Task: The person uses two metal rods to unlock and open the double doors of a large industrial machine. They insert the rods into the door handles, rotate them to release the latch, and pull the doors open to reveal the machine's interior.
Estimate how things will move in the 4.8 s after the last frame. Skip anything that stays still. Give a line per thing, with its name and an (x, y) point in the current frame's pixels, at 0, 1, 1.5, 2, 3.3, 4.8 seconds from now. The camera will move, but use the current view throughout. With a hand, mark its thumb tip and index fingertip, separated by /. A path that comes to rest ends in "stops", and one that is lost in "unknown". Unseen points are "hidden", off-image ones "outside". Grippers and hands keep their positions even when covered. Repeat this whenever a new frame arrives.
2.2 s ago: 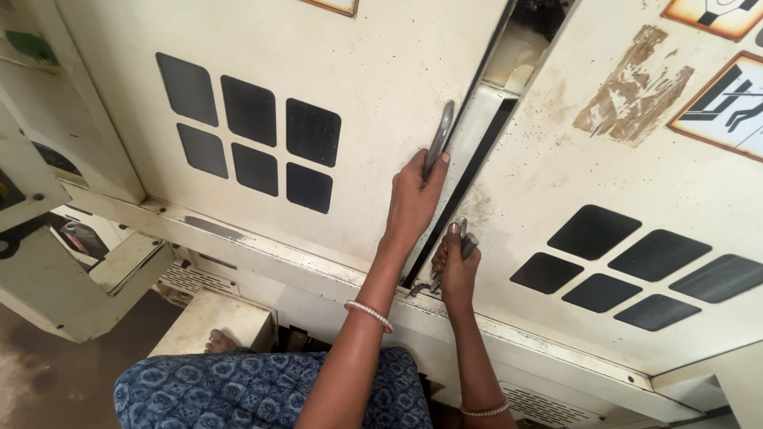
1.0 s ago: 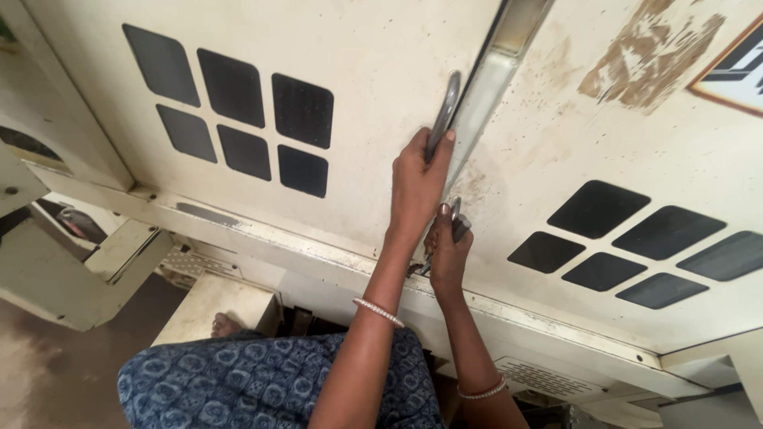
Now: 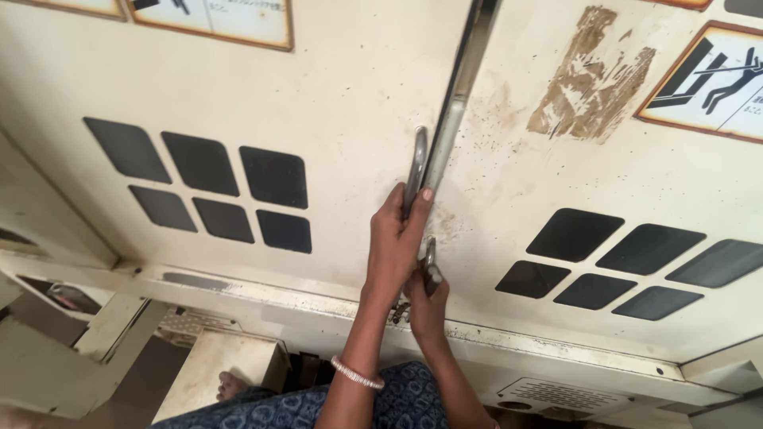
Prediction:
small steel rod: (429, 284) (426, 303) stops
right hand: (414, 267)/(409, 276) (410, 288)/(409, 287) stops

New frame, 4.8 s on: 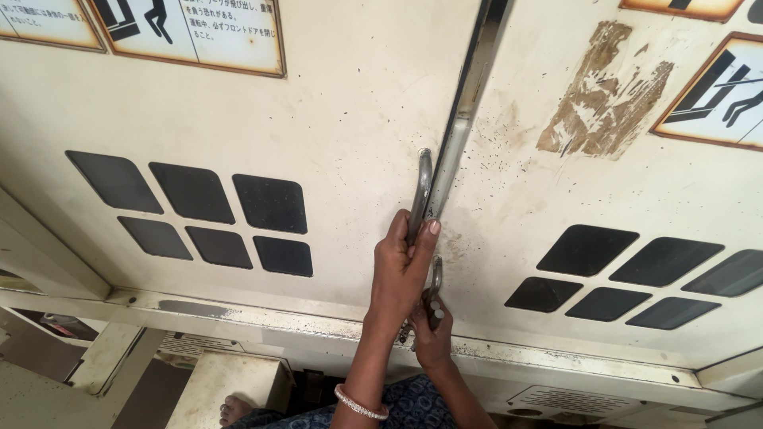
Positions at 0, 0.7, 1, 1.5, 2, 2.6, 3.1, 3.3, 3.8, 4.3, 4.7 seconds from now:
cream sliding door with tape residue: (607, 197) (603, 197) (604, 197) (603, 197) (603, 196) (602, 196) (603, 195) (604, 196) (611, 201) (622, 202) (624, 202)
small steel rod: (433, 318) (431, 318) (431, 318) (432, 318) (433, 317) (432, 317) (432, 317) (432, 317) (435, 319) (447, 319) (452, 320)
left hand: (436, 222)/(431, 240) (435, 222)/(430, 240) (436, 222)/(431, 240) (435, 221)/(433, 238) (435, 221)/(432, 239) (435, 222)/(431, 239) (434, 221)/(431, 239) (435, 221)/(431, 239) (431, 218)/(426, 242) (422, 214)/(419, 233) (419, 213)/(419, 232)
right hand: (416, 302)/(412, 304) (415, 302)/(411, 303) (414, 301)/(411, 304) (416, 300)/(412, 306) (416, 300)/(412, 303) (415, 300)/(412, 307) (415, 300)/(412, 305) (414, 301)/(412, 305) (419, 298)/(414, 308) (430, 297)/(425, 307) (435, 297)/(430, 307)

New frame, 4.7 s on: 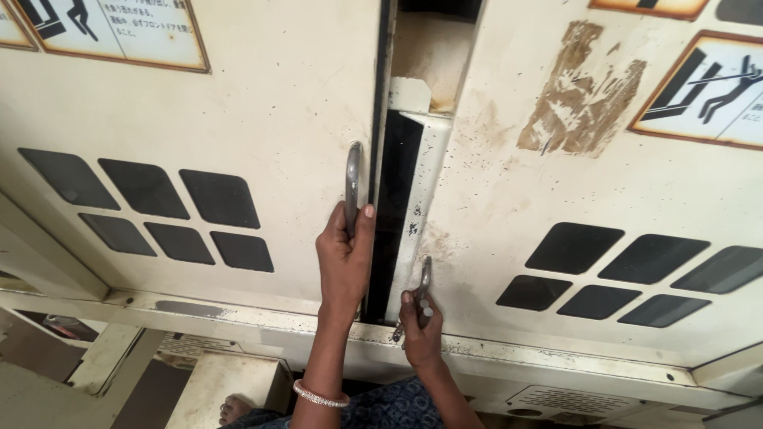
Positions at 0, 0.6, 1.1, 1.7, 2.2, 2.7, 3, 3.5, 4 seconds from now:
cream sliding door with long handle: (188, 154) (201, 155) stops

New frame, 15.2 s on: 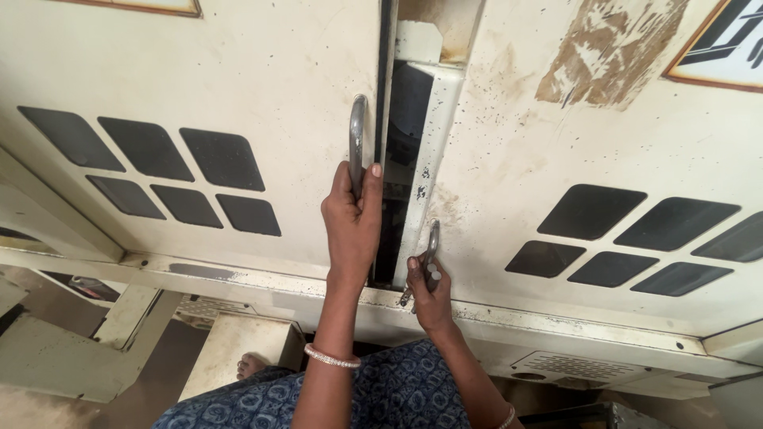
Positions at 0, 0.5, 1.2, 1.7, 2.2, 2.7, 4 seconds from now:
cream sliding door with long handle: (192, 113) (194, 114) (182, 110) (164, 96) (68, 82) (45, 93) (55, 71)
cream sliding door with tape residue: (618, 154) (627, 154) (646, 153) (677, 164) (669, 180) (598, 257) hidden
small steel rod: (426, 285) (432, 284) (446, 283) (473, 290) (518, 299) (450, 280) (333, 103)
left hand: (376, 168)/(375, 189) (369, 168)/(365, 187) (356, 165)/(356, 177) (313, 150)/(317, 164) (186, 133)/(193, 152) (139, 117)/(155, 138) (141, 116)/(155, 140)
right hand: (410, 260)/(410, 270) (414, 262)/(415, 271) (432, 260)/(430, 269) (462, 264)/(454, 274) (525, 274)/(512, 275) (462, 266)/(455, 275) (351, 88)/(329, 86)

